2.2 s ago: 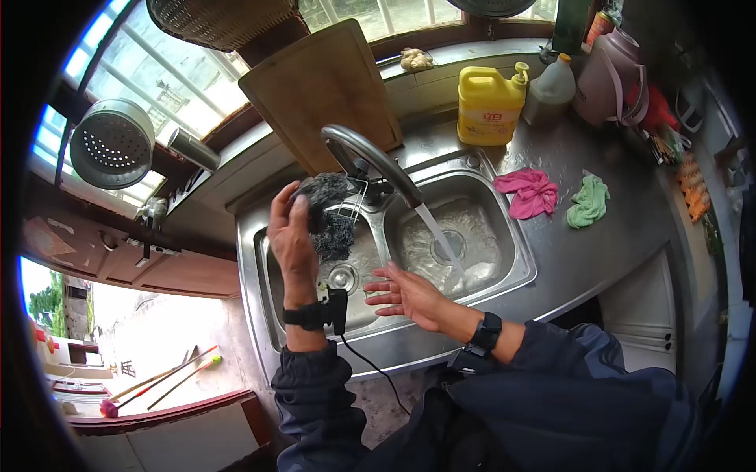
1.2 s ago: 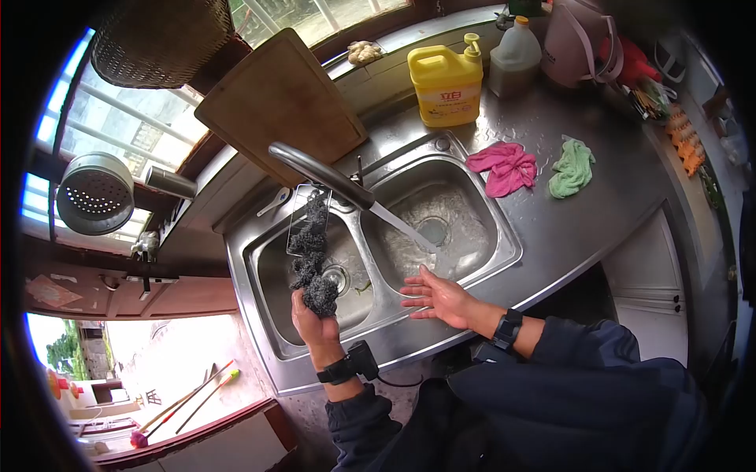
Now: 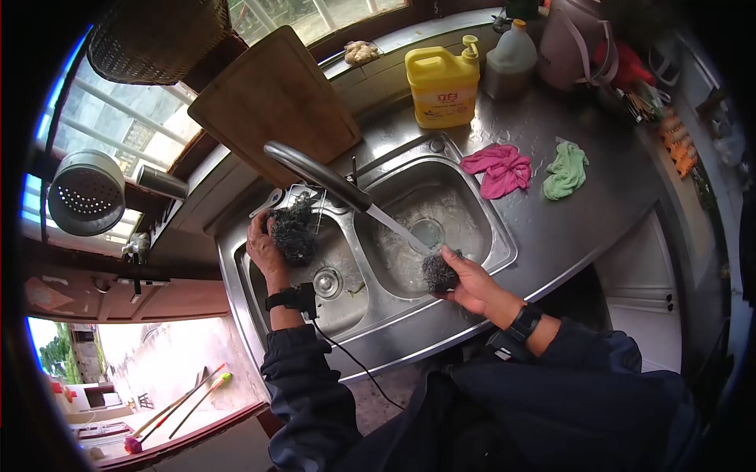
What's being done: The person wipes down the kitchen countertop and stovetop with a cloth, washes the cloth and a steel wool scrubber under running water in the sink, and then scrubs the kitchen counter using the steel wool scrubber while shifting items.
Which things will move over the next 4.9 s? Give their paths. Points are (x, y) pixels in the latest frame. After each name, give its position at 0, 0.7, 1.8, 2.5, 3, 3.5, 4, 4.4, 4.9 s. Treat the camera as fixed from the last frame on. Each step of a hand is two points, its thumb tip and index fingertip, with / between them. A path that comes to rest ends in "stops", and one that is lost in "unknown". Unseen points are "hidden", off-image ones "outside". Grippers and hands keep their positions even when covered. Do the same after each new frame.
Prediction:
small steel wool scrubber: (439, 274) (432, 255) (431, 253) (458, 251) (422, 245) (449, 236) (443, 253) (536, 355) (632, 466)
large steel wool clump: (292, 232) (308, 223) (308, 223) (308, 223) (308, 223) hidden hidden hidden hidden
left hand: (272, 218)/(265, 210) (306, 240)/(286, 224) (364, 182)/(362, 170) (463, 267)/(449, 235) (422, 240)/(407, 243) (435, 239)/(438, 230) (434, 248)/(431, 227) (521, 339)/(523, 321) (627, 463)/(634, 459)
right hand: (445, 250)/(433, 258) (436, 247)/(434, 248) (433, 241)/(429, 246) (449, 240)/(439, 246) (518, 207)/(502, 211) (586, 268)/(571, 265) (611, 376)/(603, 369) (614, 433)/(610, 427) (628, 465)/(631, 454)

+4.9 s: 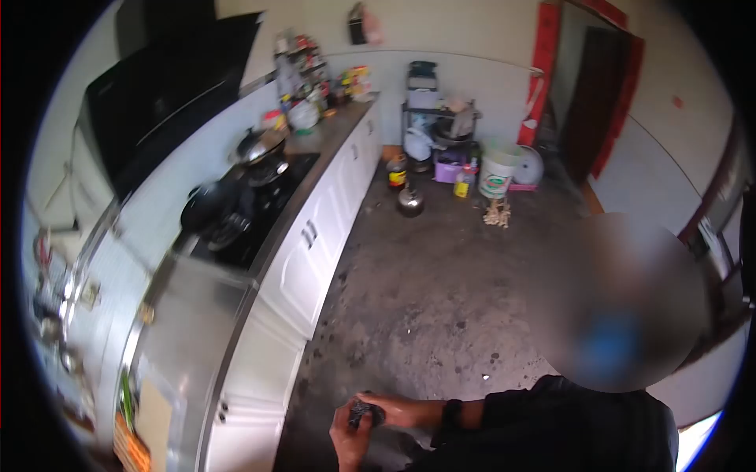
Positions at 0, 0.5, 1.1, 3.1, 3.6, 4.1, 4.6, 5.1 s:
small steel wool scrubber: (363, 413) (401, 274) (404, 172) (385, 127) (349, 115) (311, 121) (296, 121) hidden
left hand: (367, 415)/(353, 400) (413, 276)/(399, 256) (407, 172)/(406, 172) (385, 125)/(385, 130) (350, 112)/(347, 117) (312, 119)/(310, 122) (294, 118)/(294, 121) (289, 121)/(288, 125)
right hand: (366, 398)/(355, 407) (401, 261)/(390, 270) (435, 163)/(428, 173) (438, 53)/(436, 55) (381, 78)/(379, 82) (338, 99)/(336, 104) (323, 103)/(322, 111) (316, 115)/(313, 119)

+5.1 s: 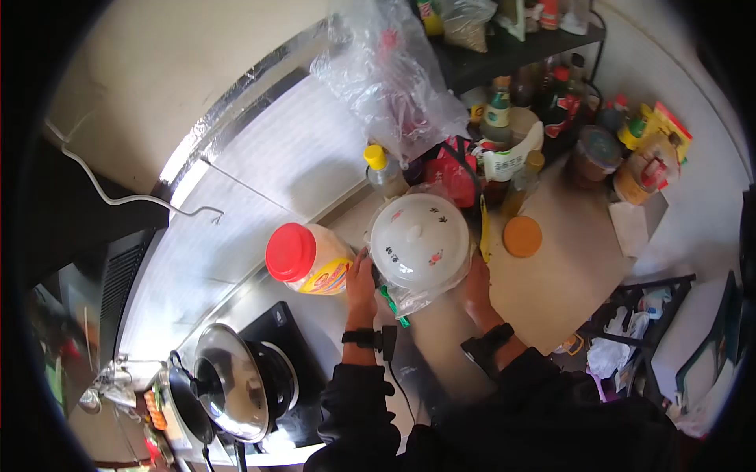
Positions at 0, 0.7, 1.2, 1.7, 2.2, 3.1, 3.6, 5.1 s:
small steel wool scrubber: hidden hidden hidden hidden (403, 432) (409, 303) (411, 240) (444, 255)
white lidded pot in plastic bag: (419, 244) (441, 288) (344, 357) (335, 342) stops
left hand: (367, 257)/(372, 248) (376, 294)/(386, 282) (323, 379)/(313, 366) (314, 358)/(311, 349) (400, 426)/(408, 415) (371, 207)/(365, 202) (420, 248)/(405, 239) (437, 257)/(434, 254)
right hand: (473, 254)/(465, 247) (492, 283)/(479, 271) (391, 343)/(389, 326) (381, 330)/(382, 314) (432, 348)/(426, 345) (522, 318)/(523, 309) (520, 319)/(520, 311) (515, 327)/(514, 323)

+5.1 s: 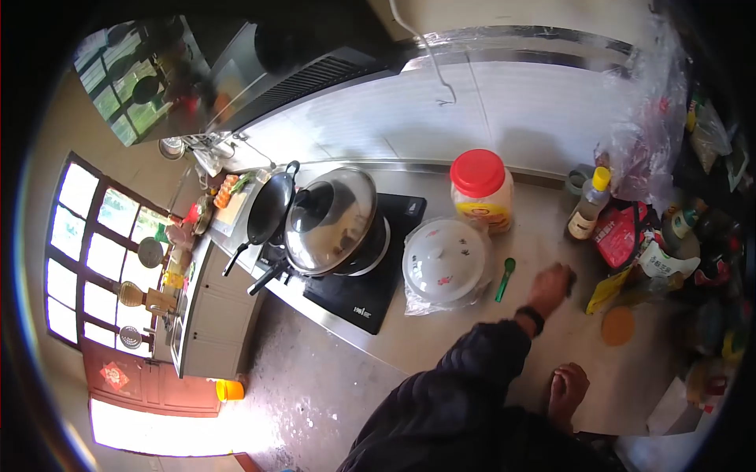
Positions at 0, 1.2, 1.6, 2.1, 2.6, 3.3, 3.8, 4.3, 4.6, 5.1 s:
small steel wool scrubber: (567, 281) (497, 380) (333, 376) (255, 372) (226, 345) (208, 332) (201, 309) (196, 290) (194, 280) (192, 242)
left hand: (562, 278)/(562, 273) (494, 372)/(498, 370) (333, 373)/(338, 370) (255, 371)/(260, 369) (227, 346)/(230, 344) (207, 332)/(209, 330) unknown
right hand: (557, 378)/(560, 374) (535, 391)/(533, 391) (330, 388)/(340, 371) (250, 374)/(254, 368) (223, 345)/(227, 342) (208, 303)/(213, 300) unknown

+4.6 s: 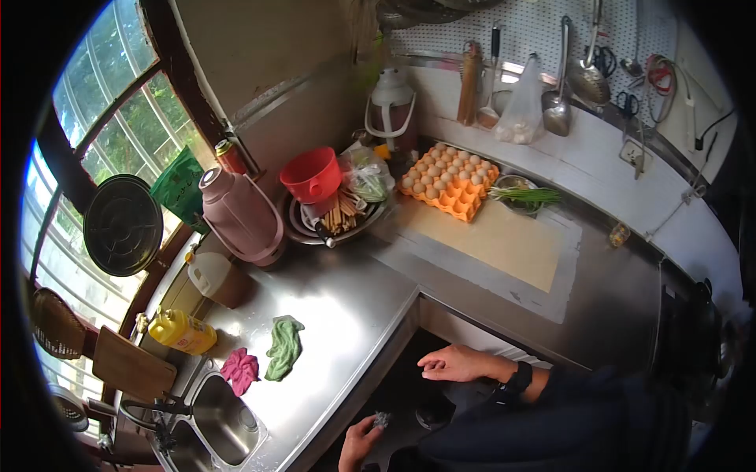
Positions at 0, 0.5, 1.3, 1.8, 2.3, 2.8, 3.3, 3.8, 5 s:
small steel wool scrubber: (380, 420) (392, 294) (430, 230) (455, 226) (472, 216) (472, 241) (469, 228) (464, 227) (482, 203)
mug with yellow sponge brush: (380, 151) (380, 151) (380, 151) (380, 151) (380, 151) (371, 148) (355, 151) (338, 151) (334, 147)
left hand: (381, 428)/(381, 419) (398, 298)/(392, 294) (429, 237)/(428, 231) (455, 231)/(454, 227) (411, 142)/(409, 145) (361, 145)/(353, 142) (348, 146)/(340, 143) (329, 150)/(324, 151) (485, 206)/(483, 189)
right hand: (426, 377)/(422, 366) (400, 280)/(393, 283) (431, 230)/(433, 225) (459, 226)/(459, 222) (474, 216)/(473, 213) (474, 240)/(474, 240) (473, 225)/(473, 227) (468, 224)/(468, 227) (485, 209)/(482, 205)

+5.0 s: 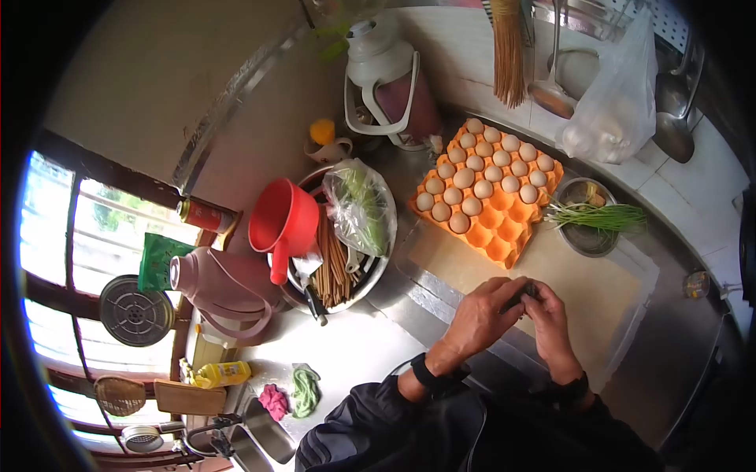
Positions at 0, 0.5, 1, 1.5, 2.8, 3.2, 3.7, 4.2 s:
small steel wool scrubber: (520, 295) (434, 265) (406, 214) (399, 187) (408, 162) (400, 178) (404, 213) (376, 294)
left hand: (519, 312)/(525, 278) (436, 273)/(423, 253) (411, 218)/(393, 204) (397, 191)/(388, 180) (413, 169)/(405, 160) (405, 178)/(399, 176) (419, 211)/(400, 210) (396, 302)/(377, 293)
right hand: (524, 299)/(522, 283) (513, 288)/(511, 275) (513, 265)/(516, 271) (509, 259)/(521, 259) (516, 263)/(518, 264) (517, 273)/(519, 268) (512, 283)/(513, 276) (492, 311)/(492, 302)

